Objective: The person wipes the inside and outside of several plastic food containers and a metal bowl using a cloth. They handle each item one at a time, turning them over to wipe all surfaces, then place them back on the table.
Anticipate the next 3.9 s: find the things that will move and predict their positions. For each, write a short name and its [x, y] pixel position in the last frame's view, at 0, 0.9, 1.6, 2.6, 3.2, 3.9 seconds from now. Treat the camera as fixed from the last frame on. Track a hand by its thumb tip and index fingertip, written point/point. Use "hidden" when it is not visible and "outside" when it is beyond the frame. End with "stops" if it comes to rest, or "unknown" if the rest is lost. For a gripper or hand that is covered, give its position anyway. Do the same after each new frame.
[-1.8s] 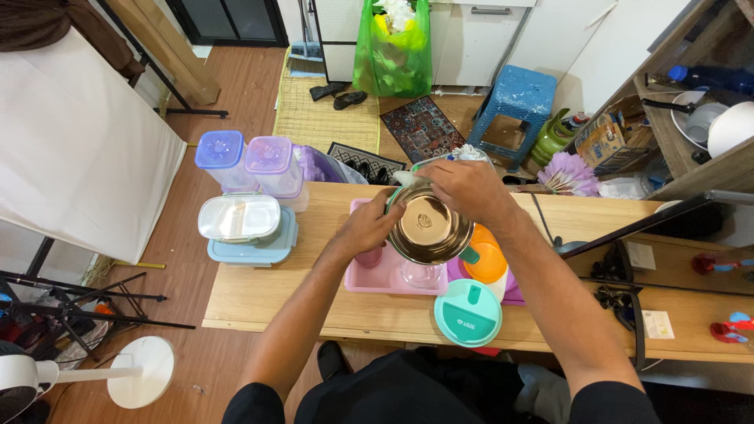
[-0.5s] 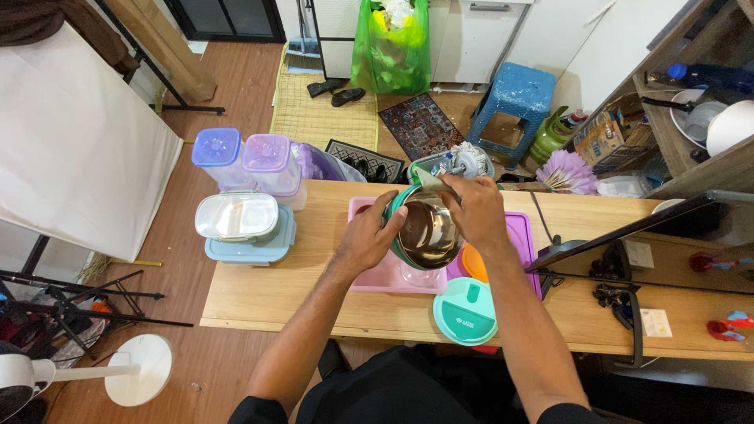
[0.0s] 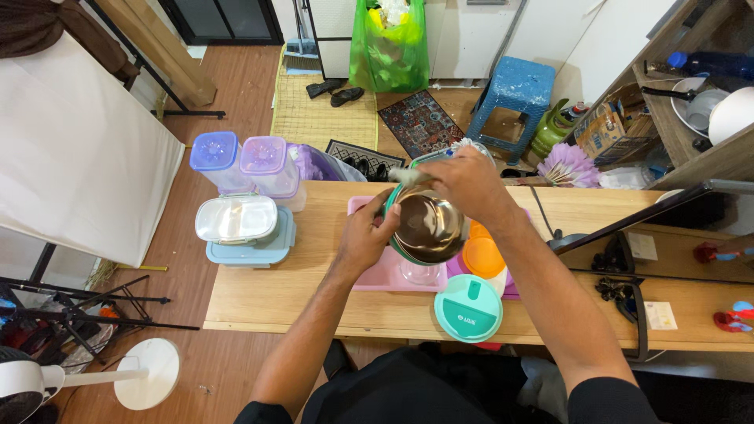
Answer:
teal bowl with steel interior and handle: [425, 224] [411, 193] [401, 178] [414, 192] [412, 198] [406, 192]
grey-green cloth: [408, 177] [430, 186] [397, 200] [419, 238] [442, 224] [414, 228]
left hand: [396, 209]/[392, 191] [392, 194]/[372, 166] [367, 181]/[360, 164] [414, 223]/[385, 183] [410, 247]/[379, 200] [402, 218]/[380, 178]
right hand: [428, 187]/[420, 172] [439, 184]/[434, 175] [402, 226]/[397, 207] [416, 238]/[403, 210] [430, 196]/[424, 188] [407, 235]/[397, 207]

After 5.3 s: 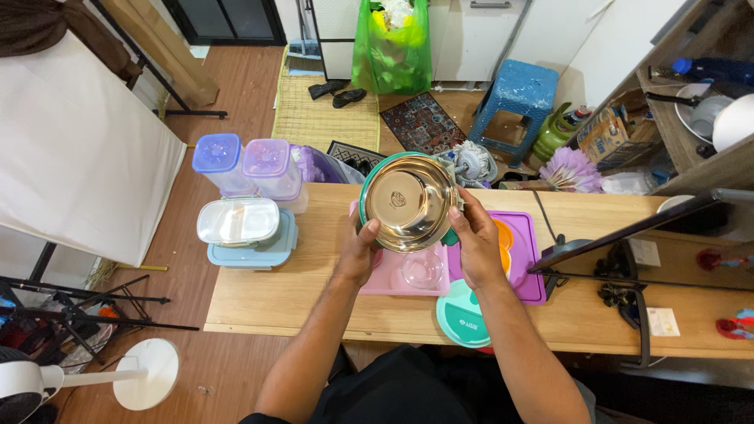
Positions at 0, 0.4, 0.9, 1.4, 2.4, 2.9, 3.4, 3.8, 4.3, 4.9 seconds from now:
teal bowl with steel interior and handle: [408, 201] [423, 233] [410, 226] [387, 204] [400, 199] [418, 206] [412, 237] [443, 219] [436, 217] [418, 215]
grey-green cloth: [454, 192] [428, 178] [409, 208] [400, 255] [441, 213] [429, 232] [447, 240] [438, 251] [435, 226] [515, 184]
left hand: [373, 222]/[380, 198] [395, 235]/[404, 217] [396, 227]/[393, 220] [386, 236]/[366, 195] [394, 222]/[375, 169] [422, 256]/[393, 179] [425, 279]/[384, 216] [424, 266]/[405, 199] [421, 248]/[406, 189] [387, 227]/[386, 199]
right hand: [452, 211]/[453, 187] [444, 200]/[441, 173] [429, 229]/[414, 211] [398, 227]/[387, 214] [421, 254]/[400, 222] [441, 225]/[431, 199] [461, 223]/[451, 217] [436, 260]/[423, 240] [459, 264]/[429, 230] [513, 220]/[523, 184]

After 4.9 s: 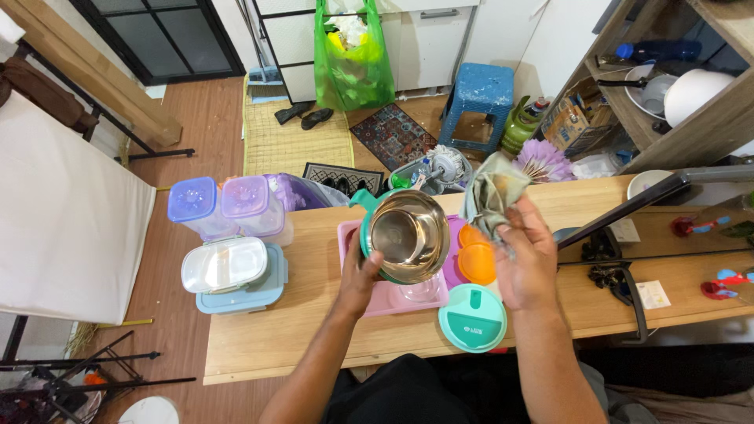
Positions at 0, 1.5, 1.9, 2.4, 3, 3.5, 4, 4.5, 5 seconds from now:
teal bowl with steel interior and handle: [405, 236] [450, 258] [481, 240] [446, 221] [425, 198] [430, 249] [414, 246] [414, 259] [411, 266]
grey-green cloth: [495, 194] [489, 219] [431, 236] [466, 256] [484, 230] [424, 237] [415, 278] [412, 236] [392, 254]
left hand: [377, 254]/[372, 223] [394, 235]/[397, 240] [416, 238]/[410, 235] [389, 244]/[399, 249] [416, 255]/[405, 254] [393, 253]/[384, 273] [364, 242]/[359, 266] [371, 252]/[362, 277] [354, 248]/[346, 273]
right hand: [499, 229]/[502, 193] [492, 247]/[488, 221] [443, 273]/[420, 257] [480, 252]/[489, 216] [485, 249]/[490, 207] [445, 253]/[429, 229] [445, 297]/[430, 283] [422, 244]/[417, 224] [400, 295]/[388, 289]

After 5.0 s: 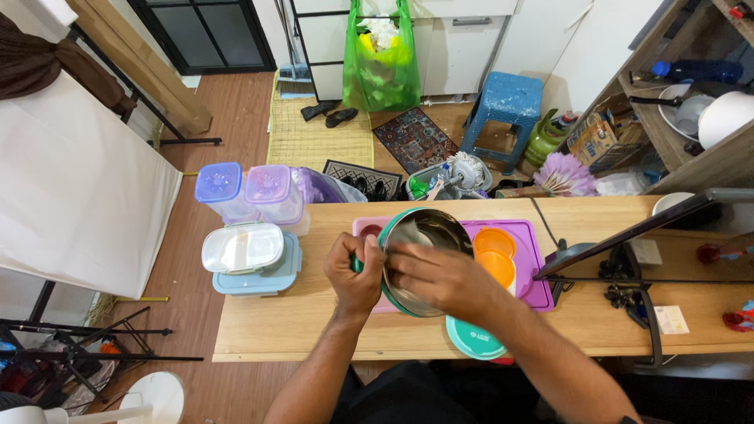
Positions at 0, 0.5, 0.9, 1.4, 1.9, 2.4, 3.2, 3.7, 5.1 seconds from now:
teal bowl with steel interior and handle: [425, 259] [412, 252] [420, 248] [413, 245] [424, 234] [426, 241] [424, 236] [428, 229] [433, 221]
grey-green cloth: [408, 245] [402, 285] [407, 251] [422, 230] [419, 253] [454, 243] [487, 203] [436, 275] [442, 226]
left hand: [371, 237]/[361, 261] [363, 234]/[358, 257] [375, 235]/[367, 259] [367, 227]/[360, 249] [376, 210]/[369, 229] [387, 227]/[382, 224] [367, 227]/[372, 237] [371, 224]/[387, 226] [423, 274]/[410, 277]
right hand: [412, 286]/[401, 279] [423, 304]/[401, 280] [409, 284]/[395, 235] [447, 250]/[429, 227] [401, 283]/[403, 253] [438, 263]/[459, 240] [481, 228]/[482, 209] [441, 257]/[432, 252] [431, 280]/[443, 225]

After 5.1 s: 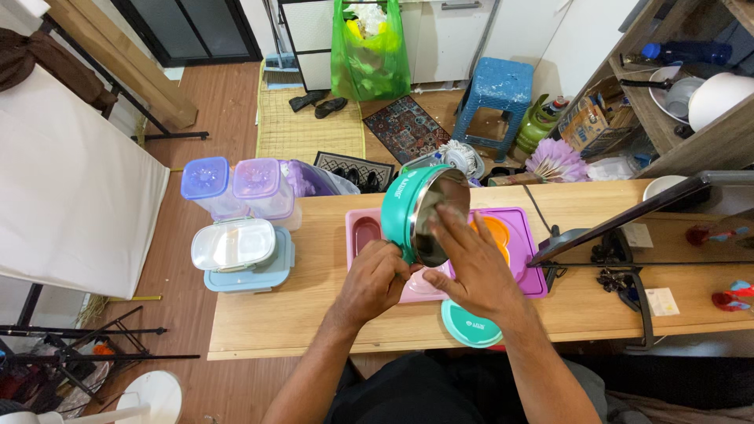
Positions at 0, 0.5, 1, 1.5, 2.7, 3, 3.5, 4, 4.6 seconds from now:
teal bowl with steel interior and handle: [424, 214] [431, 221] [445, 210] [426, 222] [429, 222] [422, 227] [400, 229] [379, 236] [350, 248]
grey-green cloth: [434, 219] [455, 241] [470, 250] [429, 248] [459, 234] [430, 267] [406, 264] [400, 265] [354, 253]
left hand: [415, 268]/[402, 272] [424, 281]/[423, 283] [420, 279]/[409, 254] [392, 227]/[377, 198] [427, 281]/[385, 219] [402, 257]/[380, 212] [395, 266]/[367, 214] [360, 322]/[336, 229] [331, 258]/[328, 224]
right hand: [423, 274]/[434, 218] [454, 236]/[447, 218] [450, 258]/[455, 237] [453, 270]/[439, 258] [441, 253]/[441, 232] [423, 280]/[423, 256] [417, 244]/[400, 234] [393, 241]/[389, 231] [360, 253]/[357, 229]

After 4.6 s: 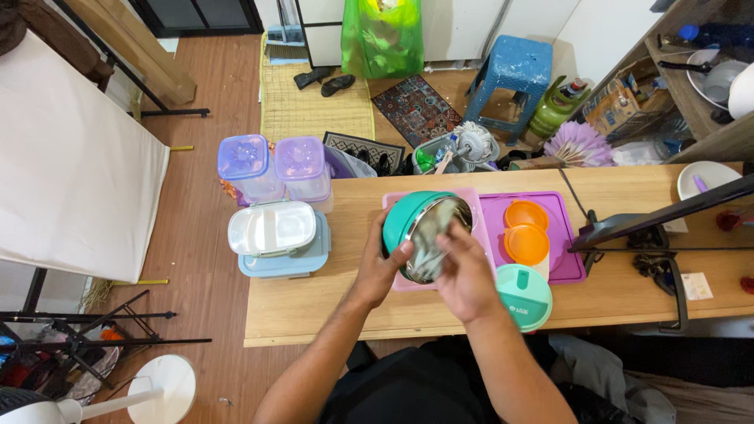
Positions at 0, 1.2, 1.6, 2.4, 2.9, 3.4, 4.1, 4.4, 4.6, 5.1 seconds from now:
teal bowl with steel interior and handle: [424, 233] [435, 229] [459, 251] [444, 204] [463, 232] [459, 222] [461, 226] [466, 241] [463, 243] [461, 220]
grey-green cloth: [432, 238] [461, 182] [459, 198] [461, 203] [481, 195] [478, 206] [485, 232] [471, 215] [462, 218] [478, 218]
left hand: [410, 243]/[395, 208] [415, 225]/[405, 204] [450, 236]/[438, 211] [428, 210]/[406, 187] [451, 230]/[434, 203] [451, 235]/[425, 198] [467, 284]/[421, 215] [468, 245]/[440, 204] [471, 246]/[436, 215] [455, 224]/[425, 196]
right hand: [442, 238]/[434, 213] [470, 222]/[460, 191] [462, 232]/[452, 214] [462, 217]/[482, 190] [490, 199]/[491, 177] [479, 206]/[490, 180] [472, 233]/[473, 220] [504, 215]/[488, 182] [482, 203]/[472, 178] [475, 219]/[477, 208]

